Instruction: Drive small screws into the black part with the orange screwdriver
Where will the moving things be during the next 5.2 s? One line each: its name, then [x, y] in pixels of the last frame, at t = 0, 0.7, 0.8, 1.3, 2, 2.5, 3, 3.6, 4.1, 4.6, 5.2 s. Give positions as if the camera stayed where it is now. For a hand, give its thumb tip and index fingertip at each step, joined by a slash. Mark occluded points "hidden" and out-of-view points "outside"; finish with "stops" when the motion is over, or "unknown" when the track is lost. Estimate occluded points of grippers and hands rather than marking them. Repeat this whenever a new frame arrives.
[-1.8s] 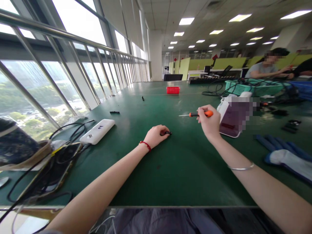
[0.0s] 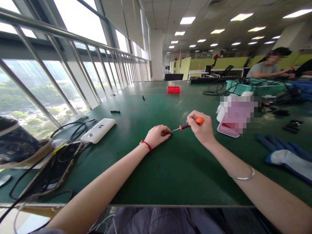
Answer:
orange and black screwdriver: [188, 125] [186, 123] [183, 121] [171, 113] stops
right hand: [188, 118]/[190, 125] [184, 119]/[186, 120] [179, 119]/[183, 120] [166, 108]/[171, 111] [170, 108]/[175, 112] [171, 110]/[173, 110] [169, 111]/[172, 110] [169, 113]/[170, 106] [168, 111]/[172, 109] [168, 111]/[171, 108] [168, 111]/[173, 112]

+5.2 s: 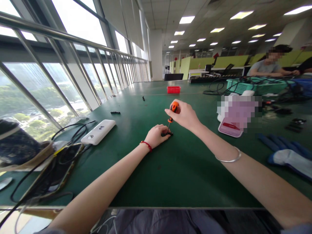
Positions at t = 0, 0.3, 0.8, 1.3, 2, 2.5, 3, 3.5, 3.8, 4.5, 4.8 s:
orange and black screwdriver: [172, 114] [179, 114] stops
right hand: [168, 111]/[173, 112] [175, 106]/[181, 111] [174, 108]/[179, 113] [175, 108]/[180, 113] [174, 107]/[180, 113] [174, 107]/[179, 111] [177, 108]/[178, 108] [178, 107]/[181, 111] stops

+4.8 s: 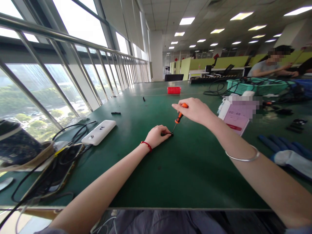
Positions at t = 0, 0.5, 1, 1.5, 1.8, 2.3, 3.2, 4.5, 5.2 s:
orange and black screwdriver: [180, 116] [180, 116] [178, 116] [183, 107] [176, 129] [176, 131] [176, 131] [175, 128] [179, 128]
right hand: [176, 108]/[180, 112] [176, 110]/[178, 109] [174, 115]/[176, 110] [177, 112]/[176, 113] [174, 134]/[173, 131] [173, 136]/[172, 134] [173, 135]/[172, 133] [172, 134]/[171, 131] [176, 132]/[175, 131]

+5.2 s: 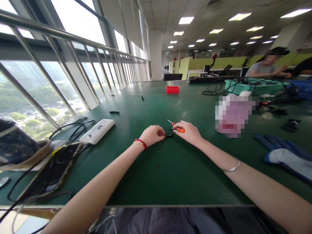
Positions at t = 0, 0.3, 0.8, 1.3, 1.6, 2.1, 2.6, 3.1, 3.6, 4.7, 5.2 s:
orange and black screwdriver: [177, 127] [176, 127] [175, 128] [175, 128] [175, 128] [176, 128] [178, 123] [179, 124] [177, 127] [176, 127] [182, 122]
small black plastic part: [169, 136] [169, 136] [169, 136] [169, 136] [169, 136] [169, 136] [170, 134] [149, 123] [123, 125] [122, 125] [131, 121]
left hand: [164, 137]/[164, 138] [162, 136]/[163, 137] [165, 130]/[167, 130] [167, 131]/[167, 131] [167, 130]/[167, 131] [166, 131]/[168, 129] [169, 134]/[169, 134] [150, 126]/[150, 126] [124, 124]/[123, 124] [123, 124]/[119, 124] [135, 124]/[133, 123]
right hand: [175, 131]/[173, 130] [174, 131]/[173, 130] [173, 132]/[172, 131] [172, 132]/[171, 131] [172, 132]/[171, 131] [172, 131]/[171, 130] [176, 126]/[173, 126] [176, 127]/[174, 127] [175, 129]/[173, 130] [174, 130]/[172, 131] [180, 120]/[179, 119]

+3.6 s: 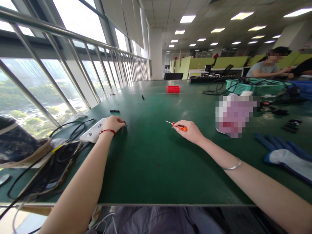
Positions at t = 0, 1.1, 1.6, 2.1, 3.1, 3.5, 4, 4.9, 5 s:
orange and black screwdriver: [177, 126] [177, 126] [182, 121] [189, 118] [186, 123] [186, 125] stops
small black plastic part: [123, 124] [122, 123] [132, 120] [167, 133] stops
left hand: [125, 123]/[123, 122] [124, 123]/[119, 123] [135, 123]/[134, 122] [170, 135]/[170, 134] stops
right hand: [176, 128]/[174, 129] [175, 129]/[173, 130] [180, 119]/[180, 118] [187, 111]/[192, 116] [181, 117]/[185, 122] [181, 118]/[183, 115] [179, 121]/[180, 119] [178, 123]/[179, 119] [179, 124]/[181, 115]

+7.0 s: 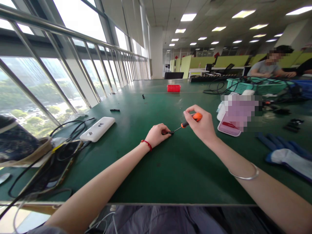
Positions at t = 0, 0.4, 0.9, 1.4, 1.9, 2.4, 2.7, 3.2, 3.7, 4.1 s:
right hand: [184, 115]/[186, 115] [183, 115]/[186, 116] [183, 117]/[185, 112] [183, 119]/[185, 108] [182, 120]/[185, 109] [181, 119]/[185, 111] [181, 120]/[186, 106] [181, 119]/[185, 108] [182, 117]/[185, 112] [183, 117]/[185, 113]

